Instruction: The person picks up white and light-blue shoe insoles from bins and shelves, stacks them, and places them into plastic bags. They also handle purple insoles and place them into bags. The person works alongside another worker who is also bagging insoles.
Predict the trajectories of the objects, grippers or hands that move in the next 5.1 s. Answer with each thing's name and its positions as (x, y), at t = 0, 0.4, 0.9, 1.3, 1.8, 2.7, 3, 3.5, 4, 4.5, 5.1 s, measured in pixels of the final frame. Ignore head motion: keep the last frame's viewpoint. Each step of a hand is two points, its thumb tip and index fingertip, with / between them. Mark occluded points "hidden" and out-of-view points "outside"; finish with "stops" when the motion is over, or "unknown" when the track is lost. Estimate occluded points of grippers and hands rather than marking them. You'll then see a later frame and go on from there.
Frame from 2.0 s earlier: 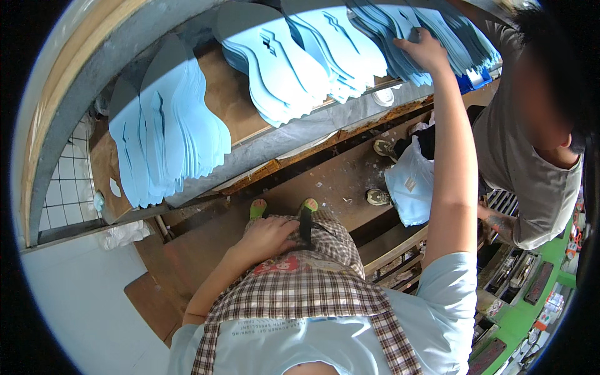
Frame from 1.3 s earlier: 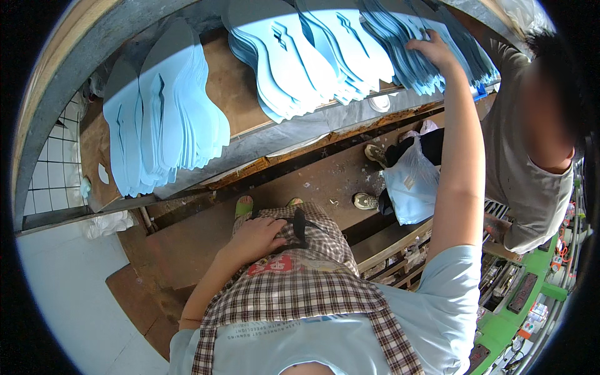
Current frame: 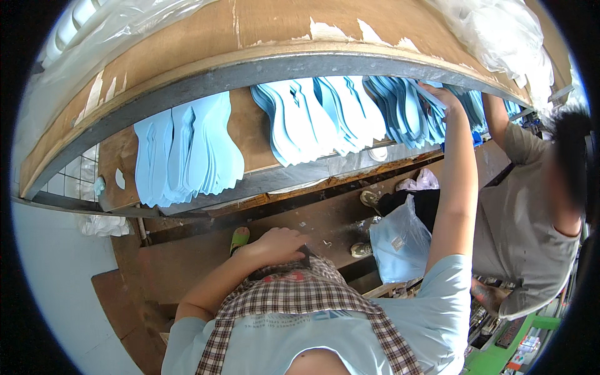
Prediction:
thin stack of light-blue insoles: (427, 97) (423, 110) (406, 180) (397, 226) (382, 230) (284, 212) (252, 206) (224, 161) (258, 164) (275, 164) (282, 161)
small stack of light-blue insoles: (353, 103) (353, 103) (353, 103) (353, 103) (353, 103) (353, 103) (350, 102) (344, 100) (363, 149) (393, 161) (377, 154)
left hand: (301, 257)/(307, 240) (384, 184)/(380, 160) (404, 162)/(401, 150) (393, 231)/(392, 201) (377, 237)/(377, 204) (281, 228)/(267, 197) (247, 226)/(235, 193) (220, 168)/(204, 134) (256, 180)/(227, 129) (277, 181)/(249, 124) (282, 178)/(258, 126)
right hand: (417, 80)/(416, 89) (432, 111)/(429, 113) (405, 211)/(414, 198) (414, 257)/(422, 233) (394, 258)/(411, 234) (310, 91)/(314, 77) (297, 38)/(305, 27) (326, 29)/(336, 23) (362, 125)/(360, 101) (383, 135)/(380, 114) (380, 129)/(377, 110)

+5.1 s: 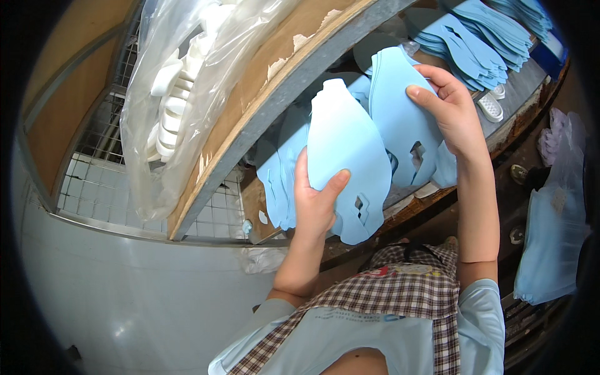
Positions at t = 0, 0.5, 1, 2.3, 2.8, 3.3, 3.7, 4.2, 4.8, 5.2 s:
thin stack of light-blue insoles: (349, 159) (355, 167) (325, 221) (272, 213) (291, 186) (296, 184) (297, 186) (310, 182) stops
small stack of light-blue insoles: (405, 114) (400, 110) (395, 86) (411, 75) stops
fanned stack of light-blue insoles: (295, 141) (295, 141) (295, 141) (301, 165) (310, 133) (318, 132) (314, 133) (287, 214) (282, 216) (279, 219)
left hand: (348, 173)/(322, 141) (351, 186)/(330, 156) (318, 232)/(309, 209) (266, 216)/(256, 195) (285, 183)/(271, 157) (292, 181)/(281, 154) (296, 181)/(277, 151) (302, 174)/(294, 145) (302, 169)/(284, 133) (303, 171)/(275, 132)
right hand: (411, 89)/(405, 72) (406, 76)/(402, 63) (356, 42)/(361, 35) (295, 120)/(299, 99) (317, 123)/(317, 104) (325, 125)/(325, 106) (325, 125)/(326, 105) (328, 119)/(332, 99) stops

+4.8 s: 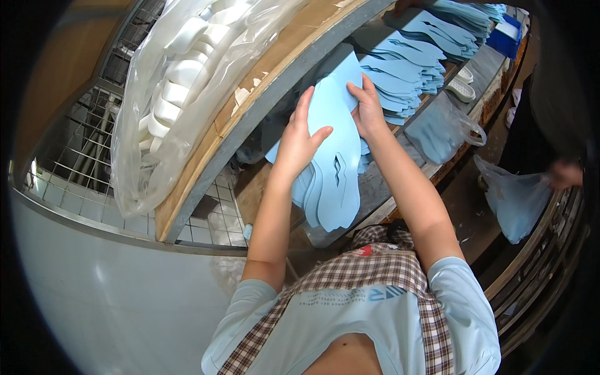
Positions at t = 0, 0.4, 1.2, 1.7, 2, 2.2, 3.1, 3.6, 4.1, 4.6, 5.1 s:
thin stack of light-blue insoles: (335, 148) (334, 147) (349, 133) (345, 189) (368, 180) (421, 155) hidden hidden hidden hidden (529, 81)
fanned stack of light-blue insoles: (313, 183) (312, 184) (318, 178) (327, 133) (338, 136) stops
clear plastic bag of blue insoles: (516, 199) (516, 199) (516, 199) (516, 199) (516, 199) (516, 199) (537, 209) (535, 187) (537, 173) (543, 180) (541, 186)
left hand: (329, 130)/(312, 93) (329, 134)/(299, 95) (345, 123)/(330, 90) (338, 212)/(312, 184) (362, 202)/(338, 181) (414, 178)/(385, 143) (543, 179)/(529, 172) (527, 162)/(524, 158) (540, 174)/(542, 147) (536, 165)/(532, 162) (513, 183)/(507, 178)
right hand: (348, 84)/(349, 70) (350, 85)/(349, 70) (354, 90)/(350, 73) (315, 98)/(312, 88) (368, 99)/(344, 101) (441, 209)/(429, 162) unknown

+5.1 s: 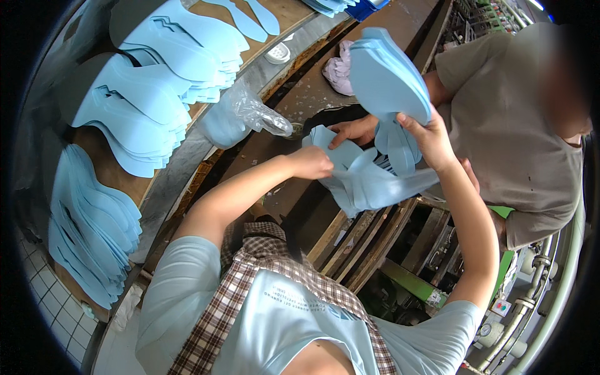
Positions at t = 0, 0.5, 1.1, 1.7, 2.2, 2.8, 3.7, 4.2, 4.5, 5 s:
thin stack of light-blue insoles: (392, 94) (325, 146) (320, 171) hidden hidden hidden hidden hidden hidden hidden
single light-blue insole: (246, 14) (246, 14) (246, 14) (234, 3) (274, 29) (299, 167) hidden hidden hidden hidden
clear plastic bag of blue insoles: (367, 183) (350, 192) (328, 175) (319, 164) (337, 181) (307, 177) (258, 188) (175, 220) (169, 228) (158, 231)
left hand: (329, 177)/(322, 170) (282, 180)/(277, 179) (273, 148)/(265, 149) (279, 143)/(273, 155) (281, 162)/(280, 175) (258, 159)/(260, 175) (208, 186)/(211, 200) (140, 247)/(149, 257) (130, 256)/(136, 259) (147, 266)/(147, 265)
right hand: (401, 116)/(402, 103) (347, 155)/(340, 142) (343, 195)/(342, 183) (245, 45)/(256, 39) (310, 44)/(305, 33) (337, 187)/(339, 171) (283, 211)/(291, 214) (192, 247)/(207, 244) (154, 232)/(170, 228) (178, 221)/(185, 212)

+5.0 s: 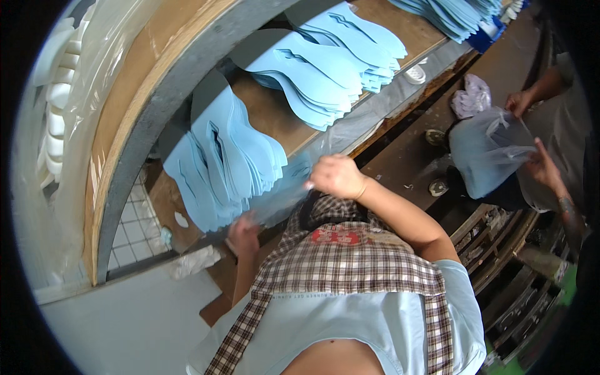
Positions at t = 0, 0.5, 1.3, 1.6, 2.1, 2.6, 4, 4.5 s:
clear plastic bag of blue insoles: (286, 192) (290, 189) (304, 173) stops
thick stack of light-blue insoles: (442, 15) (442, 15) (444, 10) (446, 14) (449, 16) (459, 56) (514, 146) (519, 143)
left hand: (253, 224)/(253, 223) (241, 169)/(242, 170) (410, 135)/(405, 115) (424, 59)/(430, 65) (423, 48)/(436, 51) (393, 63)/(414, 74) (498, 130)/(489, 113) (516, 141)/(500, 137)
right hand: (311, 187)/(321, 182) (304, 160)/(307, 160) outside/(437, 5) (435, 4)/(431, 18) (442, 1)/(425, 14) (456, 66)/(431, 72) (463, 154)/(454, 140) (499, 153)/(486, 136)

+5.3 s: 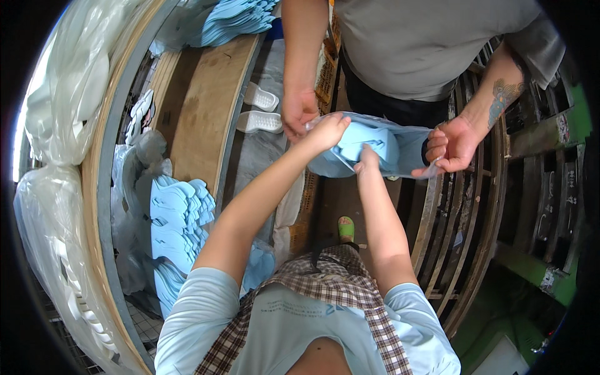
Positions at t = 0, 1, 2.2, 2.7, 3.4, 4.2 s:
fanned stack of light-blue insoles: (172, 281) (172, 281) (172, 281) (172, 281) (172, 281) (187, 293)
clear plastic bag of blue insoles: (258, 264) (258, 264) (252, 262) (251, 254) (251, 254) hidden
left hand: (349, 118)/(343, 115) (245, 279)/(236, 278) (222, 282)/(213, 283) (266, 288)/(259, 281) (273, 315)/(269, 307) (160, 283)/(151, 282)
right hand: (367, 141)/(365, 140) (326, 277)/(324, 271) (257, 265)/(260, 258) (307, 251)/(306, 248) (291, 265)/(289, 264) (162, 275)/(155, 260)

